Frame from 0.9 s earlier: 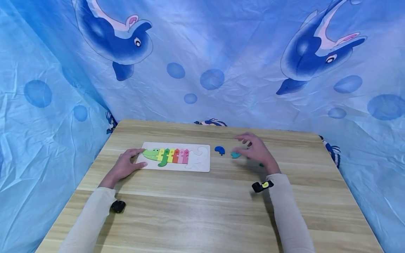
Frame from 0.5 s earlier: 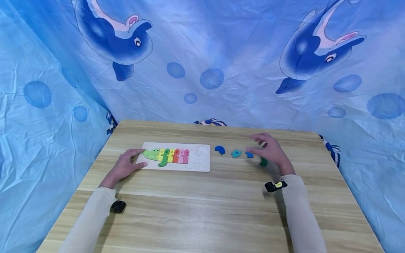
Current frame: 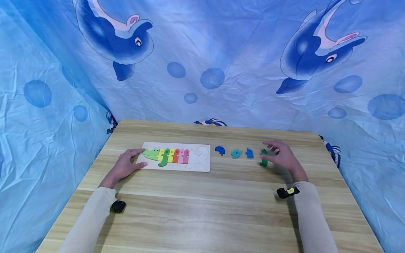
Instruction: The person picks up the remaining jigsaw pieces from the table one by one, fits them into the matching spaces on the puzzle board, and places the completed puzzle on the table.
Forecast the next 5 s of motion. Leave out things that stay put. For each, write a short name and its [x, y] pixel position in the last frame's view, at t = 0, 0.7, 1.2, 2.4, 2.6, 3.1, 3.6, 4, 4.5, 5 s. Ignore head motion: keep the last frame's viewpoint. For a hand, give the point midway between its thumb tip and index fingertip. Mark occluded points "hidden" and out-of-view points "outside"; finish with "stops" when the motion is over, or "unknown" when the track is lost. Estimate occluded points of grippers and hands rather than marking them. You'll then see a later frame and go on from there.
dark green leg puzzle piece: [264, 157] [264, 157] [264, 155] [264, 155] [263, 155] [259, 150] [251, 148] [243, 146] [231, 145] [221, 144]
right hand: [259, 150] [262, 156] [262, 157] [261, 158] [260, 156] [256, 153] [247, 151] [239, 149] [227, 148] [216, 147]

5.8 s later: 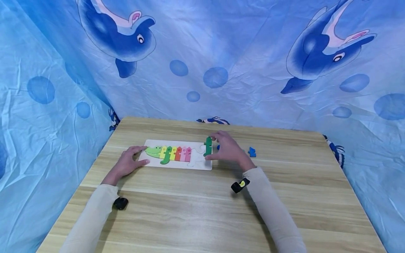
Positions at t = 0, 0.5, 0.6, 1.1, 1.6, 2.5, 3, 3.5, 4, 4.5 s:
dark green leg puzzle piece: [209, 146] [201, 150] [200, 150] [196, 153] [194, 155] stops
right hand: [203, 147] [196, 150] [195, 151] [189, 155] [188, 157] [187, 158] [187, 158] [187, 157] [197, 147] [216, 140]

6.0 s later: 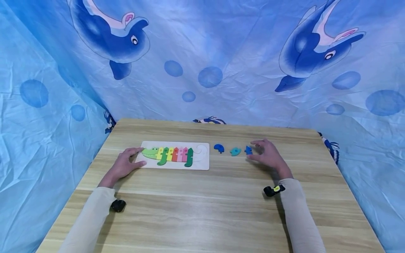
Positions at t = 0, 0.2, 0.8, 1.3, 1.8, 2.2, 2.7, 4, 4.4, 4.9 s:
small blue tabbed puzzle piece: [249, 150] [249, 150] [249, 151] [248, 151] [247, 149] [242, 146] [230, 144] [202, 149] [199, 152] [196, 155]
right hand: [247, 151] [246, 151] [246, 152] [246, 153] [245, 152] [239, 149] [227, 146] [198, 153] [194, 155] [191, 158]

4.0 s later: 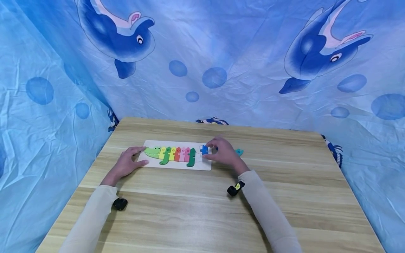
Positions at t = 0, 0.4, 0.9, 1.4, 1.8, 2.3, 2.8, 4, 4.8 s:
small blue tabbed puzzle piece: [205, 150] [201, 152] [199, 155] stops
right hand: [200, 153] [196, 155] [194, 158] [193, 159] [193, 159] [194, 158] [206, 148] [234, 149] [235, 154]

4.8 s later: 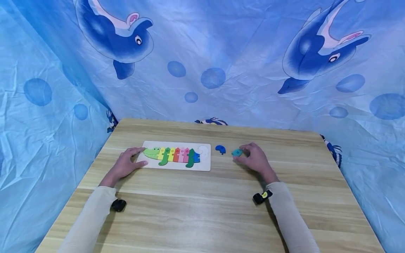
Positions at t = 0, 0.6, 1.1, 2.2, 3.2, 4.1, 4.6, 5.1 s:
teal puzzle piece: [237, 153] [237, 153] [237, 153] [234, 150] [218, 150] [206, 154] stops
right hand: [234, 154] [233, 155] [233, 154] [230, 153] [213, 152] [200, 157] stops

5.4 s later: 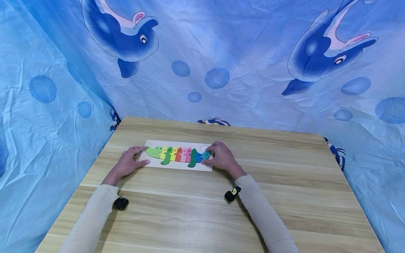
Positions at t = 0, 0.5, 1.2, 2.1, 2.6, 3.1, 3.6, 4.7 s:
right hand: [200, 158] [200, 158] [201, 156] [219, 149] stops

